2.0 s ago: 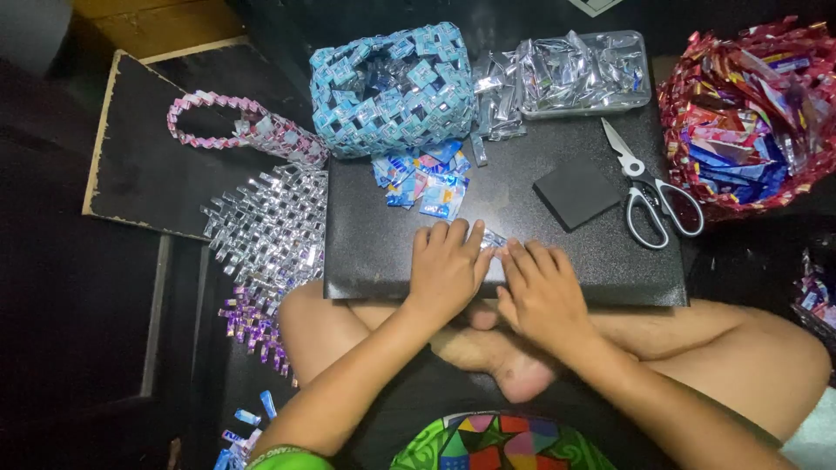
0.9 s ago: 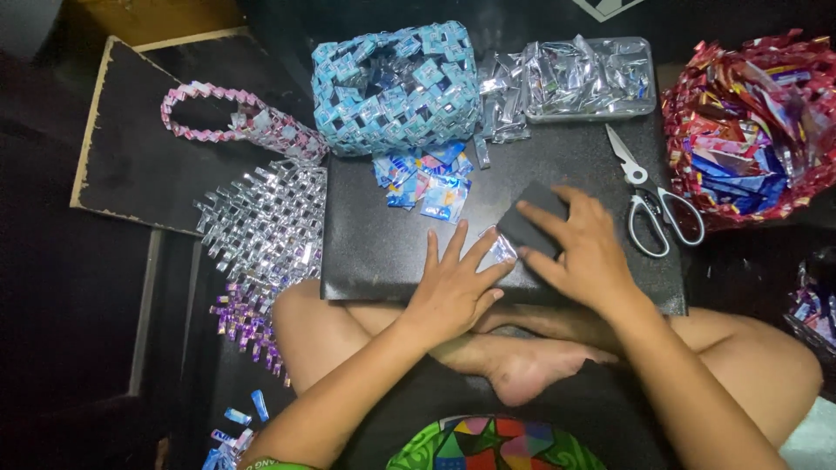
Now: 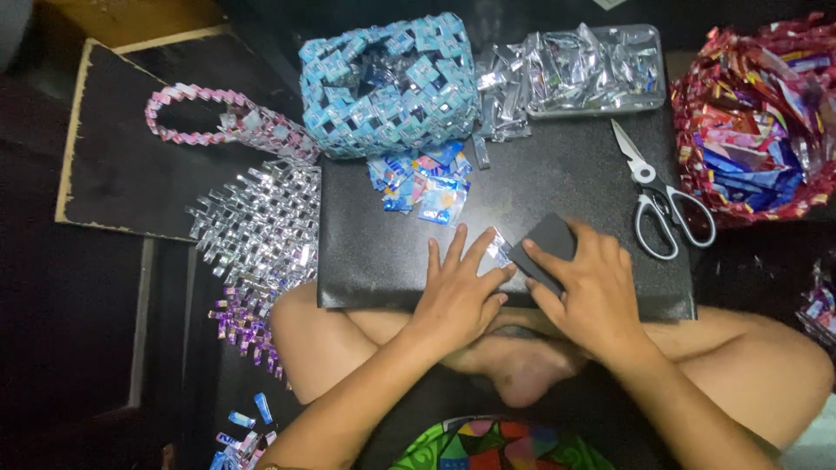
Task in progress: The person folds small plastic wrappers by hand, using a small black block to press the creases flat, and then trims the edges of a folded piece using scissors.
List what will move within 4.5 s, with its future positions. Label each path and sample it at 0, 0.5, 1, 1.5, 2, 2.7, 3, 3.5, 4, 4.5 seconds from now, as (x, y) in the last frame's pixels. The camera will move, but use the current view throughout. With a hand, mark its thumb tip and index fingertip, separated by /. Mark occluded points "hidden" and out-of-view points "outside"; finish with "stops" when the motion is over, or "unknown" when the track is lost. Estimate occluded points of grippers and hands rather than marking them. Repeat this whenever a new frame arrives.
small black block: (547, 252) (546, 252) (551, 259) (533, 242) (530, 240) (534, 244) (526, 232) (558, 268) (579, 220) (583, 217)
folded silver wrapper: (498, 249) (497, 252) (497, 252) (496, 251) (493, 248) (495, 247) (495, 249) (497, 249) (482, 240) (481, 242)
left hand: (501, 297)/(511, 271) (497, 298)/(509, 272) (494, 296)/(506, 272) (496, 300)/(506, 272) (516, 313)/(516, 281) (514, 336)/(515, 280) (512, 338)/(516, 279) (510, 333)/(516, 275) (491, 277)/(498, 247) (470, 263)/(477, 237)
right hand: (530, 283)/(528, 251) (529, 280)/(526, 250) (534, 291)/(530, 260) (515, 268)/(510, 242) (517, 265)/(510, 237) (524, 276)/(517, 241) (512, 261)/(504, 225) (546, 301)/(536, 264) (559, 246)/(570, 211) (560, 245)/(568, 217)

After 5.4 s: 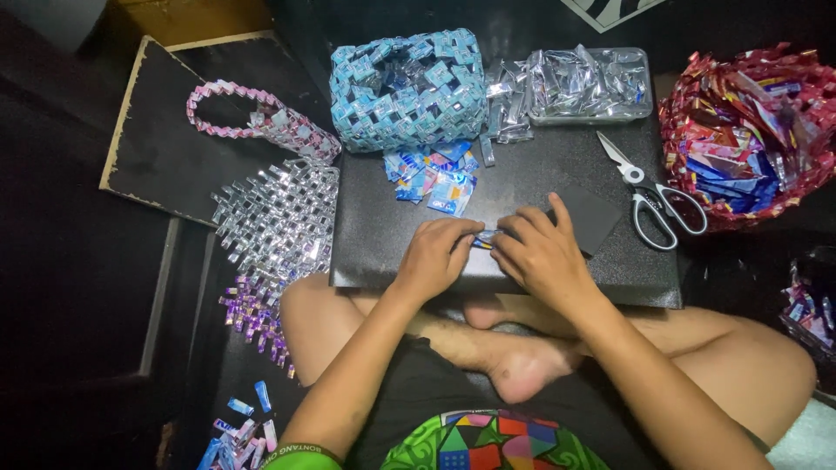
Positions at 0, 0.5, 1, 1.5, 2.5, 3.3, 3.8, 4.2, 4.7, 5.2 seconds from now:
folded silver wrapper: (486, 239) (488, 238) (489, 232) (489, 233) (500, 250) stops
left hand: (470, 237)/(480, 226) (486, 258)/(480, 241) (475, 237)/(470, 238) (478, 236)/(468, 231) (492, 262)/(493, 255) (496, 258)/(492, 249) (497, 258)/(495, 244) (497, 258)/(498, 238) (500, 255)/(500, 241) (502, 256)/(500, 245)
right hand: (494, 247)/(498, 239) (500, 243)/(502, 239) (507, 239)/(511, 239) (508, 237)/(516, 226) (499, 260)/(510, 238) (507, 268)/(509, 237) (499, 266)/(509, 235) stops

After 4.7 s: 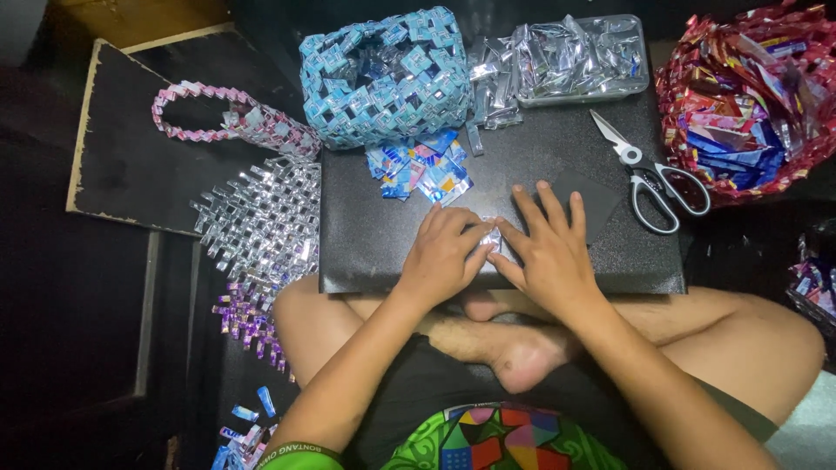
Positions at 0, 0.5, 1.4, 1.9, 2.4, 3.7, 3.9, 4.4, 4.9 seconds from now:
small black block: (585, 206) (585, 206) (525, 236) (525, 245) (524, 230) (523, 239) (524, 225) (527, 198) (544, 178)
right hand: (489, 254)/(501, 223) (490, 255)/(503, 224) (515, 272)/(505, 237) (516, 283)/(503, 251) (515, 267)/(504, 237) (516, 275)/(506, 247) (513, 259)/(506, 230) (508, 229)/(508, 197) (528, 201)/(520, 184)

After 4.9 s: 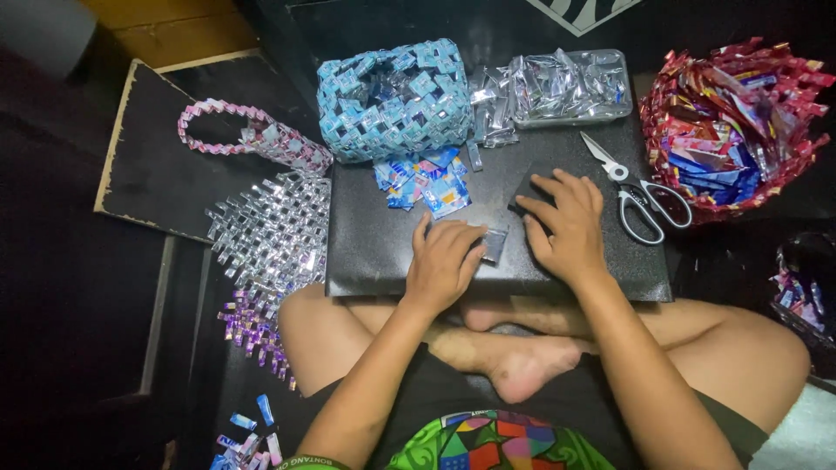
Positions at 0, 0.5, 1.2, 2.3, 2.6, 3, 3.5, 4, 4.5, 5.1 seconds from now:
folded silver wrapper: (491, 245) (494, 244) (523, 243) (499, 250) (497, 243) (494, 240) (496, 243) (502, 243) (504, 243) (511, 258)
left hand: (484, 247)/(483, 229) (490, 255)/(485, 234) (511, 256)/(502, 249) (498, 234)/(495, 234) (503, 254)/(500, 232) (496, 251)/(493, 233) (498, 255)/(496, 235) (495, 253)/(493, 229) (501, 255)/(504, 229) (500, 279)/(506, 248)
right hand: (527, 216)/(519, 200) (514, 243)/(509, 240) (538, 238)/(539, 235) (513, 240)/(507, 231) (517, 237)/(514, 232) (513, 244)/(508, 237) (509, 250)/(510, 243) (511, 251)/(512, 247) (514, 240)/(517, 238) (512, 242)/(520, 243)

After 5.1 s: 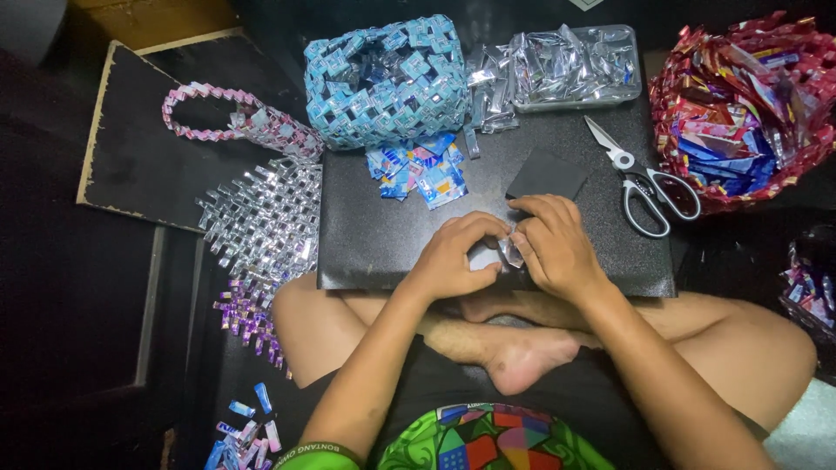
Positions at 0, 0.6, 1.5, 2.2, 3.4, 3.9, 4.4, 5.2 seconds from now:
folded silver wrapper: (509, 249) (506, 256) (510, 326) (511, 330) (514, 320) (496, 307) (497, 309) (502, 312)
left hand: (498, 270)/(504, 239) (505, 248)/(500, 255) (492, 348)/(489, 334) (502, 358)/(497, 345) (501, 346)/(496, 334) (482, 317)/(484, 316) (488, 323)/(486, 310) (515, 339)/(492, 318)
right hand: (510, 232)/(518, 233) (510, 239)/(519, 239) (537, 334)/(521, 327) (516, 341)/(518, 326) (528, 311)/(534, 303) (504, 309)/(503, 300) (515, 294)/(507, 286) (506, 295)/(505, 292)

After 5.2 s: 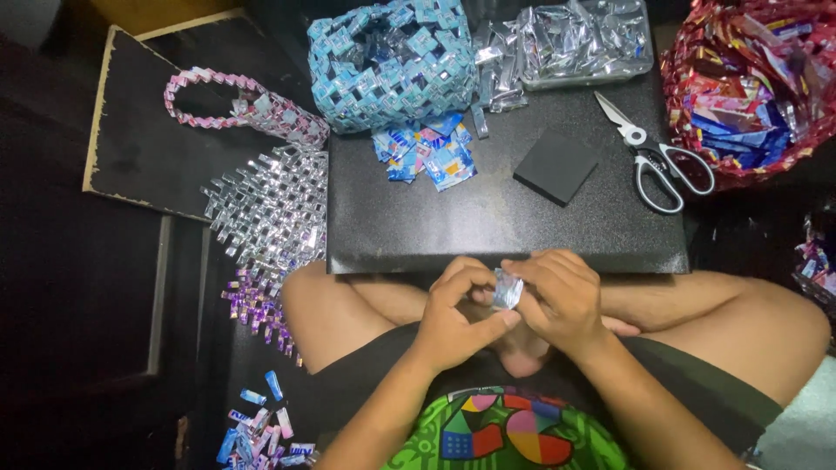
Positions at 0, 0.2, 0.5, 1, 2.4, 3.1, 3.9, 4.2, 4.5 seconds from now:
folded silver wrapper: (506, 290) (513, 293) (507, 297) (491, 285) (482, 274) (466, 274) (496, 281) (487, 269) (499, 277)
left hand: (519, 316)/(496, 295) (516, 314)/(507, 311) (525, 329)/(498, 321) (491, 295)/(477, 283) (465, 278)/(469, 256) (453, 268)/(456, 260) (482, 294)/(490, 285) (472, 262)/(479, 253) (494, 279)/(490, 269)
right hand: (510, 272)/(509, 269) (520, 272)/(514, 272) (507, 277)/(516, 283) (507, 269)/(511, 271) (473, 281)/(497, 269) (472, 309)/(474, 275) (507, 296)/(508, 226) (500, 308)/(499, 245) (515, 296)/(517, 246)

